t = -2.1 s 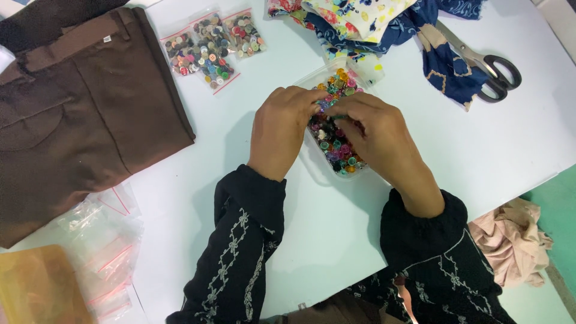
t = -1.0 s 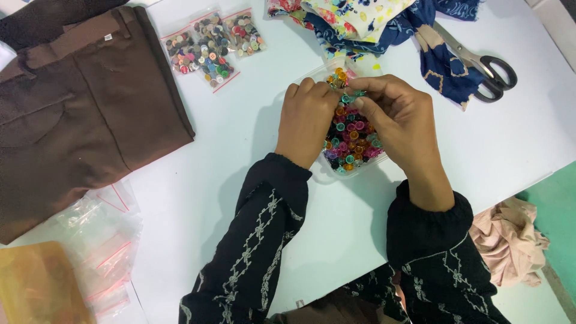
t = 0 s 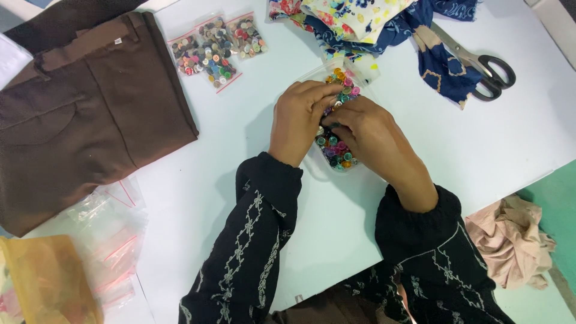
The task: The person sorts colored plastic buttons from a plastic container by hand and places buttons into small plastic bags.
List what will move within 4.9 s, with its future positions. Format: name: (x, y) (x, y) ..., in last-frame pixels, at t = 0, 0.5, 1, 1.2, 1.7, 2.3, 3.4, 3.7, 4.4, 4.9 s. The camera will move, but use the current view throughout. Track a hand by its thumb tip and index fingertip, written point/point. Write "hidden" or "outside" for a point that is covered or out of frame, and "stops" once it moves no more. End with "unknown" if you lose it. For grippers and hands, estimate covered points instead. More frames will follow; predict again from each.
teal plastic buttons: (334, 125) (316, 147) (211, 203) (212, 203) (215, 200) (226, 201) stops
left hand: (335, 96)/(344, 85) (256, 160)/(260, 150) (219, 207)/(209, 185) (227, 212)/(207, 182) (227, 206)/(212, 180) (231, 205)/(209, 181) (341, 132)/(344, 129) (346, 126)/(346, 131) (348, 138)/(358, 121) (351, 137)/(363, 112)
right hand: (335, 129)/(326, 123) (301, 146)/(291, 142) (223, 198)/(210, 196) (227, 198)/(212, 192) (231, 201)/(216, 193) (252, 203)/(235, 189) (360, 120)/(351, 113) (371, 130)/(362, 124) (379, 151)/(369, 144) (379, 145)/(370, 139)

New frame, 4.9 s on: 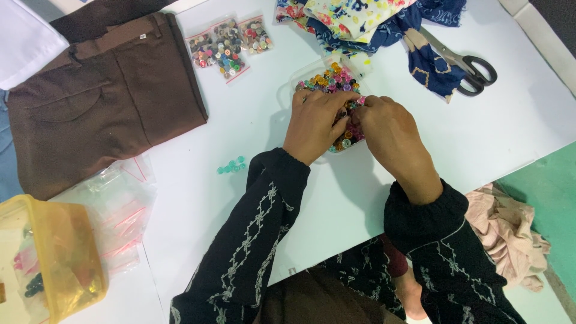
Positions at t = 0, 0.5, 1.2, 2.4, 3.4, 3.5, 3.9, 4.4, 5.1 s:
teal plastic buttons: (232, 166) (232, 166) (232, 166) (216, 169) stops
left hand: (346, 116)/(357, 92) (346, 120)/(356, 95) (227, 164)/(223, 149) (231, 175)/(218, 148) (226, 172)/(217, 149) (226, 171)/(217, 149) (226, 172)/(217, 150) (226, 172)/(218, 150) (224, 173)/(214, 148)
right hand: (371, 123)/(363, 119) (361, 120)/(356, 112) (255, 156)/(246, 157) (234, 168)/(230, 166) (245, 156)/(237, 150) (245, 155)/(237, 149) (244, 151)/(237, 149) (237, 156)/(233, 156) (230, 162)/(227, 163)

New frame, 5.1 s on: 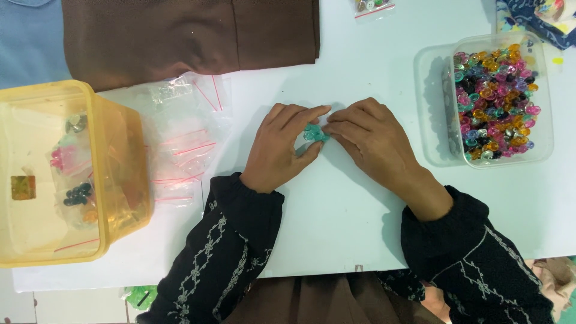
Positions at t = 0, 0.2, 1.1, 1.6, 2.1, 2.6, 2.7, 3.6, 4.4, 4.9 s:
left hand: (319, 140)/(329, 108) (319, 139)/(329, 109) (317, 140)/(322, 125) (315, 139)/(316, 132) (316, 139)/(317, 132) (314, 138)/(319, 131) (313, 137)/(320, 125) (314, 139)/(322, 110) (313, 140)/(319, 107) (310, 139)/(317, 109)
right hand: (332, 129)/(328, 129) (335, 129)/(331, 128) (331, 137)/(330, 131) (330, 140)/(330, 135) (332, 145)/(331, 141) (330, 134)/(329, 137) (326, 132)/(327, 134) (351, 123)/(345, 114) (326, 130)/(317, 123) (323, 132)/(318, 128)

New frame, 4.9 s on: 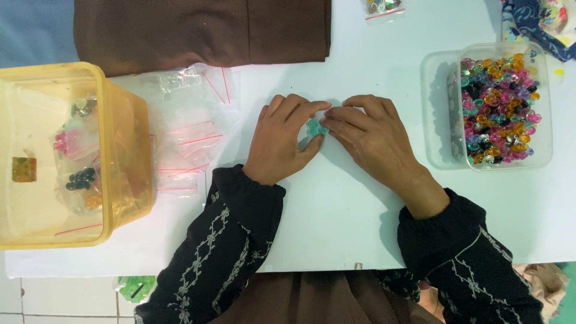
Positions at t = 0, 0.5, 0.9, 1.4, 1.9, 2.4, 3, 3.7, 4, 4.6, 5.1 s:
teal plastic buttons: (317, 127) (322, 125) (329, 125) (359, 130) stops
left hand: (318, 135)/(328, 105) (315, 137)/(328, 107) (306, 121)/(322, 91) (308, 123)/(320, 108) (348, 139)/(362, 118) (476, 125)/(502, 105) (479, 165)/(512, 139) (483, 181)/(493, 143) (483, 186)/(487, 149) (477, 183)/(460, 171) (480, 183)/(465, 171)
right hand: (332, 129)/(327, 124) (328, 133)/(324, 127) (314, 144)/(315, 143) (319, 175)/(319, 175) (374, 141)/(371, 135) (538, 120)/(534, 104) (516, 172)/(513, 151) (568, 121)/(560, 116) (561, 115)/(555, 110) (475, 115)/(474, 101) (490, 139)/(480, 115)

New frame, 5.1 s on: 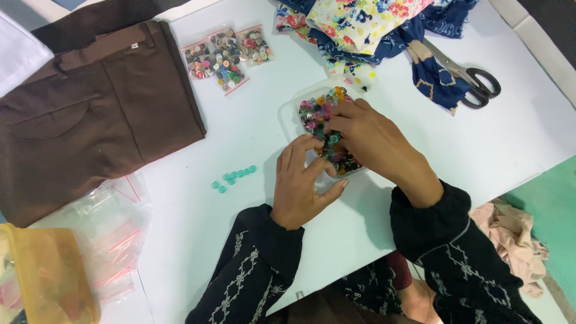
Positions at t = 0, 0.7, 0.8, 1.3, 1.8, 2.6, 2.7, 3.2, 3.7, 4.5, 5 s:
left hand: (344, 179)/(330, 175) (341, 134)/(347, 115) (340, 126)/(347, 112) (348, 158)/(357, 141) (341, 158)/(352, 149) (340, 133)/(352, 129) (341, 145)/(343, 136) (337, 154)/(338, 150) (350, 152)/(348, 122) (342, 145)/(307, 96) (343, 143)/(308, 94)
right hand: (343, 142)/(327, 128) (375, 115)/(358, 106) (375, 112)/(358, 100) (378, 111)/(359, 99) (376, 115)/(358, 100) (376, 115)/(358, 103) (376, 114)/(358, 102) (376, 116)/(358, 106) (362, 119)/(346, 105) (341, 134)/(316, 112) (338, 106)/(314, 92)

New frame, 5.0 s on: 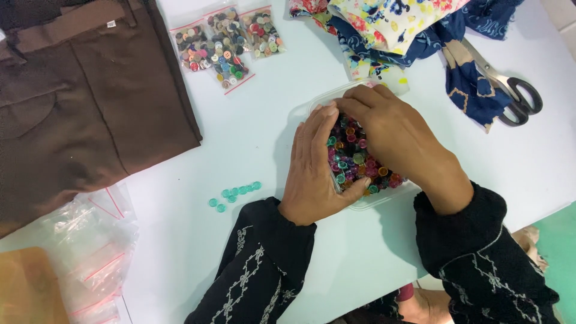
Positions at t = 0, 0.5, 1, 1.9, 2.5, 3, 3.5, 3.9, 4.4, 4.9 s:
left hand: (370, 172)/(336, 115) (360, 175)/(334, 115) (372, 177)/(335, 117) (337, 190)/(321, 136) (338, 190)/(323, 139) stops
right hand: (363, 120)/(335, 103) (374, 164)/(345, 145) (373, 139)/(332, 128) (340, 169)/(332, 155) (369, 163)/(357, 151) (361, 162)/(334, 151) (328, 134)/(326, 129) (351, 157)/(338, 155) (355, 195)/(346, 184) (382, 146)/(365, 129)

